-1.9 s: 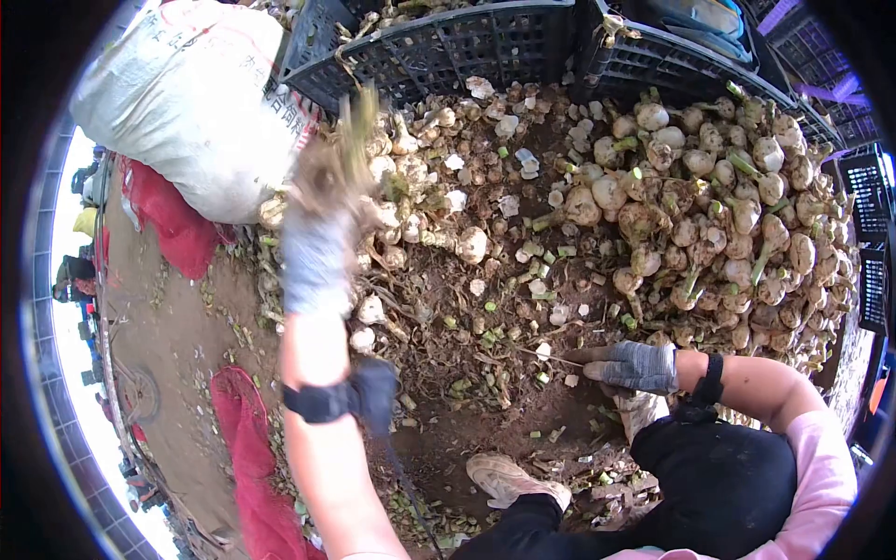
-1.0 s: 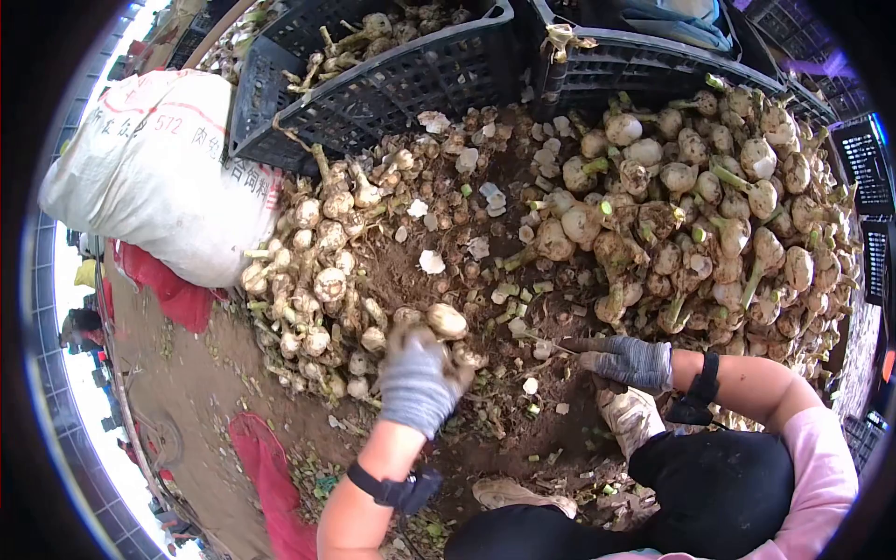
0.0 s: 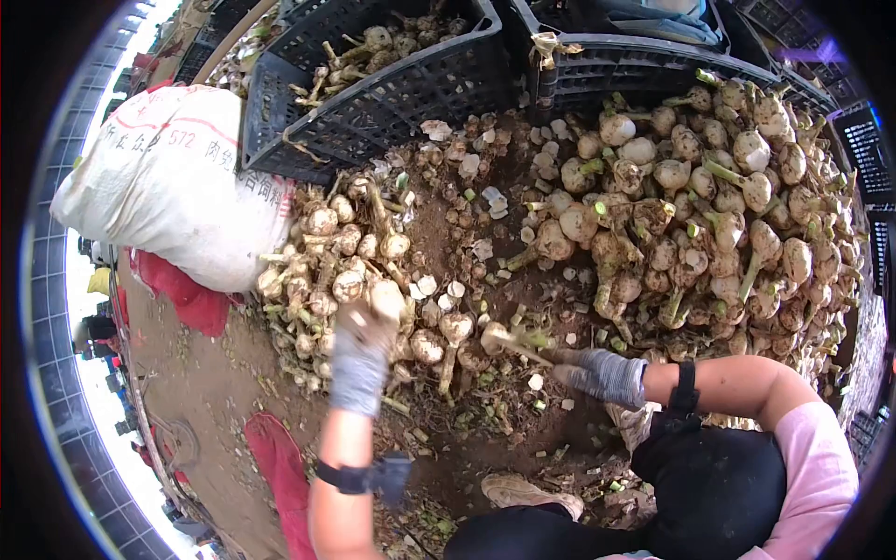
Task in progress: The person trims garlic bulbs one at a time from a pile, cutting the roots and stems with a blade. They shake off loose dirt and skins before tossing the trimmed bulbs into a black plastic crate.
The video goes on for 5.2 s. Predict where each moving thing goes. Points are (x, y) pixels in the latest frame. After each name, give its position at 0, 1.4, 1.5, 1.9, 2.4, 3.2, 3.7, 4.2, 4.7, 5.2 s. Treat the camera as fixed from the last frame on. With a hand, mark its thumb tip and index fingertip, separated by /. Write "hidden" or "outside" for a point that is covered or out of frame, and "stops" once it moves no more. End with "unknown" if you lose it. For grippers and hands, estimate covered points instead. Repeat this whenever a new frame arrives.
broad steel knife: (525, 351) (473, 482) (457, 507) (444, 541) (507, 419) (552, 436) (514, 437) (461, 452) (458, 536) (460, 541)
large garlic bulb: (385, 298) (433, 456) (448, 449) (457, 487) (458, 509) (563, 475) hidden hidden hidden hidden
muddy garlic bulb: (426, 344) (426, 344) (426, 344) (426, 344) (426, 344) (426, 344) (418, 411) (494, 489) (448, 485) (468, 486)
left hand: (396, 312)/(378, 297) (430, 471)/(429, 433) (452, 471)/(450, 436) (509, 518)/(491, 485) (501, 520)/(448, 495) (480, 510)/(459, 477) (411, 400)/(407, 392) (484, 494)/(496, 454) (504, 524)/(496, 474) (528, 513)/(504, 475)
right hand: (556, 370)/(547, 357) (535, 489)/(494, 468) (523, 513)/(477, 498) (513, 536)/(460, 526) (557, 441)/(532, 411) (573, 452)/(563, 428) (551, 463)/(538, 427) (517, 502)/(491, 440) (535, 534)/(481, 527) (539, 533)/(483, 526)

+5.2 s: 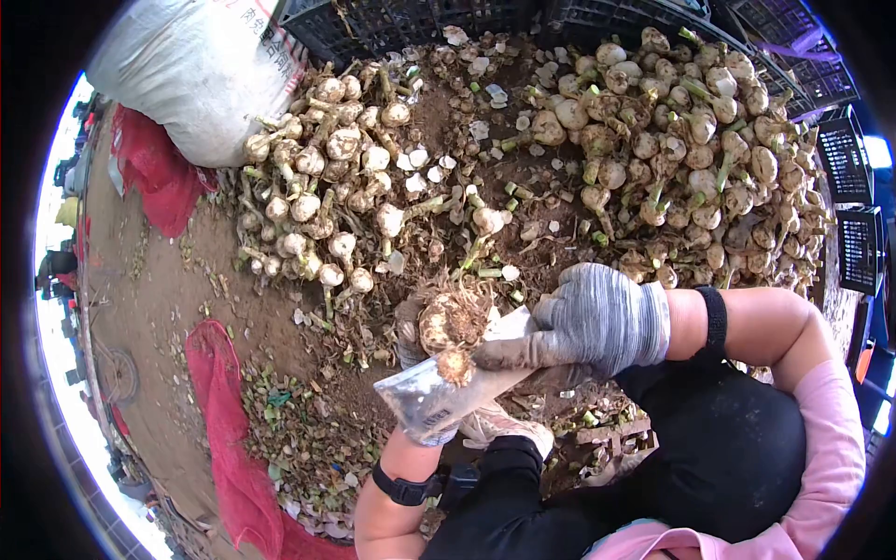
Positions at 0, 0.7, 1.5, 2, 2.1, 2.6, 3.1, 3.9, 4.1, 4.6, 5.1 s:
broad steel knife: (445, 388) (487, 290) (534, 277) (469, 337) (452, 359) (469, 380) (512, 269) (541, 281) (539, 282) (534, 285) (456, 329)
muddy garlic bulb: (454, 322) (465, 368) hidden hidden hidden hidden hidden hidden hidden hidden hidden
muddy garlic bulb: (421, 298) (421, 298) (432, 294) (449, 299) (457, 306) (480, 322) (471, 360) hidden hidden hidden hidden
small garlic bulb: hidden (403, 313) (403, 313) (403, 313) (403, 313) (403, 313) (403, 313) (397, 307) (388, 262) hidden hidden
white garlic bulb: (361, 280) (361, 280) (361, 280) (361, 280) (361, 280) (361, 280) (361, 280) (361, 280) (361, 280) (352, 276) (430, 295)
left hand: (526, 372)/(502, 302) (505, 383)/(486, 367) (424, 289)/(402, 277) (417, 308)/(451, 290) (445, 327)/(468, 301) (532, 361)/(519, 321) (518, 376)/(489, 356) (419, 305)/(399, 289) (409, 266)/(393, 253) (370, 279)/(341, 268) (450, 320)/(443, 283)
right hand: (550, 377)/(482, 351) (563, 323)/(520, 273) (579, 303)/(565, 280) (551, 349)/(504, 309) (541, 365)/(492, 321) (557, 381)/(500, 337) (578, 294)/(544, 258) (585, 301)/(570, 284) (581, 301)/(566, 282) (579, 303)/(561, 283) (534, 341)/(486, 300)

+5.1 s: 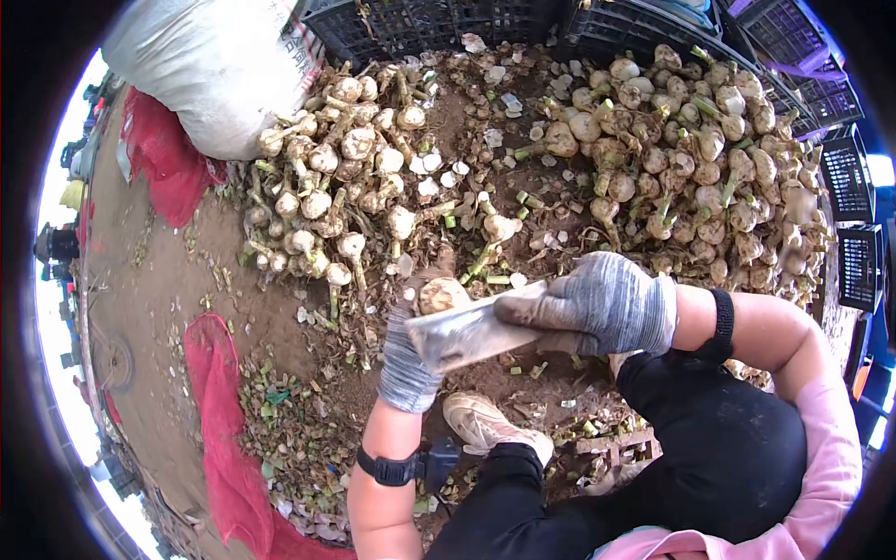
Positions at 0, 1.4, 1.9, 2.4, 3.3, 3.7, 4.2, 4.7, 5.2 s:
broad steel knife: (472, 330) (563, 268) (549, 253) (463, 370) (524, 288) (574, 288) (538, 260) (470, 340) (541, 227)
white garlic bulb: (442, 297) (655, 264) hidden hidden hidden hidden hidden hidden hidden
white garlic bulb: (500, 227) hidden (485, 249) (480, 307) (483, 342) (558, 248) hidden hidden hidden
long-stemmed garlic bulb: (400, 221) (400, 221) (400, 221) (400, 221) (400, 221) (400, 221) (403, 224) (468, 296) (492, 334)
left hand: (461, 323)/(454, 287) (566, 292)/(548, 220) (509, 253)/(483, 231) (542, 358)/(528, 309) (535, 357)/(511, 344) (502, 307)/(472, 238) (425, 222)/(385, 225) (511, 357)/(502, 305) (536, 353)/(499, 300)
right hand: (548, 345)/(504, 303) (606, 294)/(595, 282) (601, 285)/(578, 248) (554, 379)/(501, 335) (598, 312)/(555, 282) (594, 307)/(577, 280) (583, 283)/(560, 257) (557, 356)/(508, 306) (595, 284)/(574, 238)

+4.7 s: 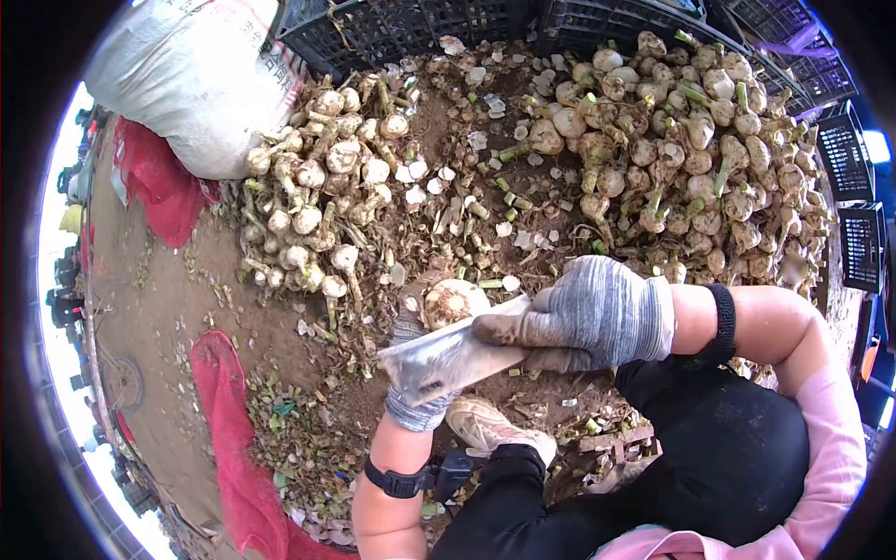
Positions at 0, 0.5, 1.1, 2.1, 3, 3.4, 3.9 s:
broad steel knife: (448, 356) (523, 233) (523, 283) (562, 244) (432, 132) (438, 131) (447, 129)
long-stemmed garlic bulb: (455, 305) (473, 347) (462, 353) hidden hidden hidden hidden
bunch of untrimmed garlic: (287, 249) (287, 249) (287, 249) (287, 249) (287, 249) (292, 233) (385, 276)
left hand: (501, 364)/(490, 312) (520, 363)/(479, 312) (514, 371)/(486, 375) (497, 285)/(488, 244) (253, 207)/(227, 205) (270, 210)/(258, 216) (359, 292)/(325, 268)
right hand: (538, 367)/(484, 320) (581, 287)/(557, 242) (577, 298)/(552, 276) (584, 261)/(574, 250) (450, 167)/(443, 133) (453, 165)/(453, 135) (452, 167)/(465, 149)

